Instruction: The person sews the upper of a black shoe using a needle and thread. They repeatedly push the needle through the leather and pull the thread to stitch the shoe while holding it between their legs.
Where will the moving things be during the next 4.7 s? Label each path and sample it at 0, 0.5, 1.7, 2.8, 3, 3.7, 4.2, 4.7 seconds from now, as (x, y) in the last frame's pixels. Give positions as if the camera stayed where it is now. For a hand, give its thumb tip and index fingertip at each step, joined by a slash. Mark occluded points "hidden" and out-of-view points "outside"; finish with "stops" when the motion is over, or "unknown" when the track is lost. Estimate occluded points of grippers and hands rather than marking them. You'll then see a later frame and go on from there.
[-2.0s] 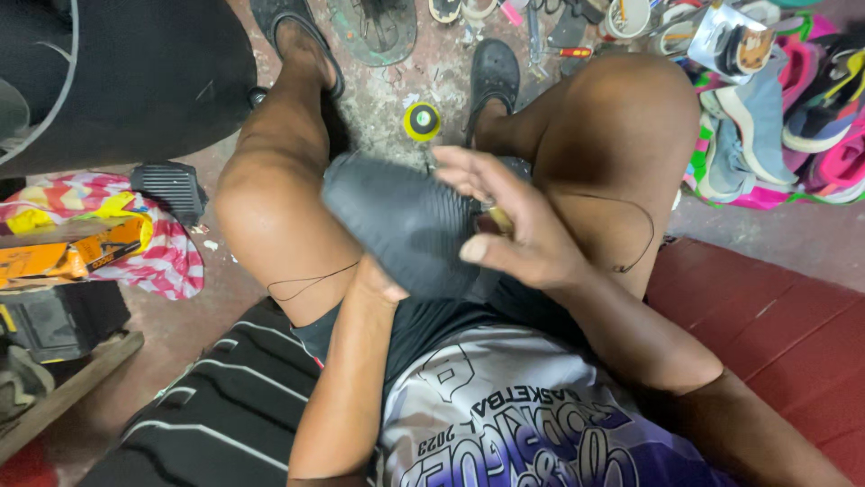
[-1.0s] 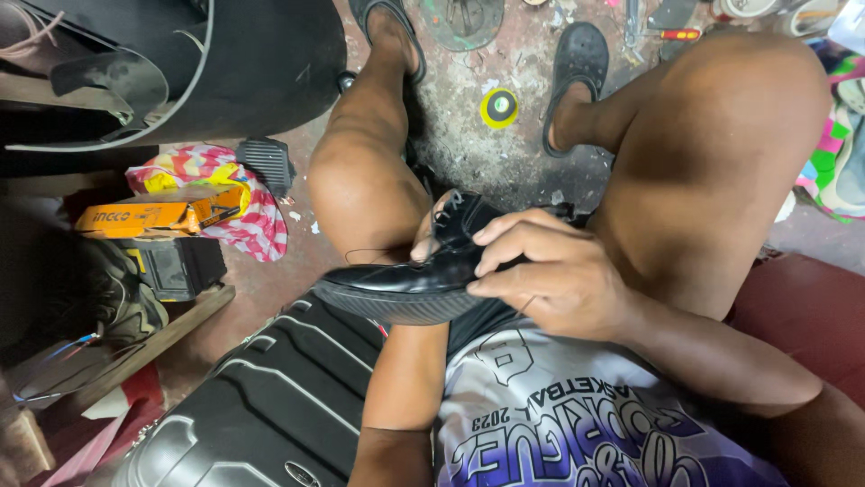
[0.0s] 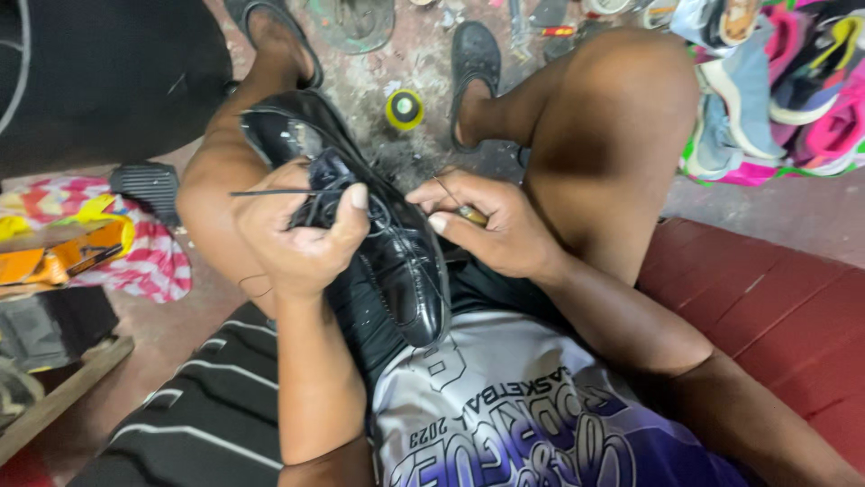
black leather shoe: (358, 216) (304, 182) (354, 184) (449, 174) (463, 181) (450, 174) stops
wooden-handled sewing awl: (468, 212) (475, 234) (485, 208) (582, 222) (584, 235) (611, 206) hidden hidden
left hand: (359, 185)/(333, 206) (334, 167)/(298, 201) (315, 164)/(307, 160) (360, 188)/(362, 157) (275, 231)/(263, 211) (511, 270)/(502, 229) (498, 267)/(470, 246) (505, 268)/(471, 243)
right hand: (434, 220)/(415, 198) (438, 252)/(448, 248) (463, 230)/(461, 236) (514, 241)/(543, 176) (515, 245)/(544, 177) (609, 225)/(592, 206) (589, 270)/(576, 246) (586, 286)/(570, 256)

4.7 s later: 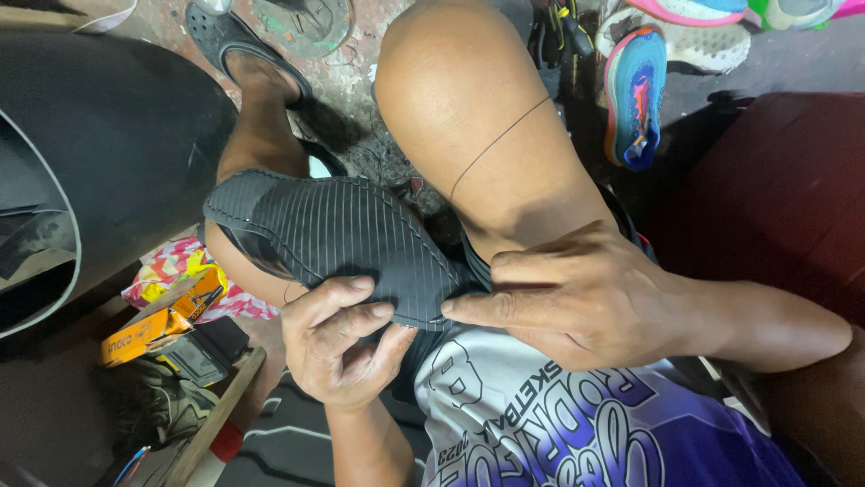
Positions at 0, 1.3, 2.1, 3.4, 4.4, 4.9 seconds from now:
black leather shoe: (331, 246) (355, 220) (355, 250) (363, 237) (331, 249) (325, 253)
wooden-handled sewing awl: hidden (485, 250) (509, 237) (525, 239) (494, 236) (485, 232)
left hand: (429, 314)/(373, 312) (463, 291)/(406, 255) (486, 292)/(440, 246) (488, 283)/(429, 229) (483, 276)/(413, 274) (483, 274)/(427, 256)
right hand: (495, 328)/(455, 313) (545, 294)/(470, 267) (569, 259)/(510, 248) (581, 272)/(522, 253) (542, 237)/(494, 229) (543, 243)/(495, 228)

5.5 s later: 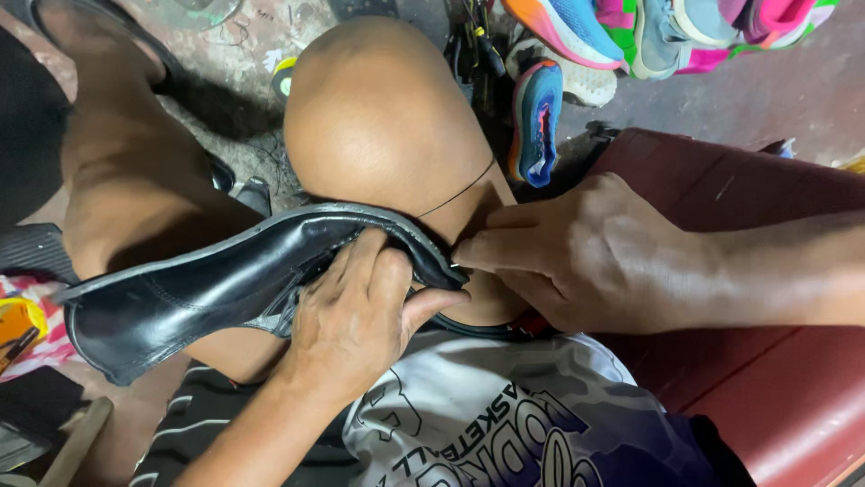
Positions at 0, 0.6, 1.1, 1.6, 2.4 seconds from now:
black leather shoe: (264, 281) (250, 291) (295, 295) (274, 297) (293, 295)
left hand: (454, 309)/(394, 276) (452, 290)/(390, 268) (297, 367)/(214, 356) (328, 395)/(320, 280) (443, 292)/(434, 277)
right hand: (510, 282)/(467, 257) (493, 288)/(473, 255) (508, 282)/(481, 273) (510, 270)/(476, 266) (508, 269)/(487, 255)

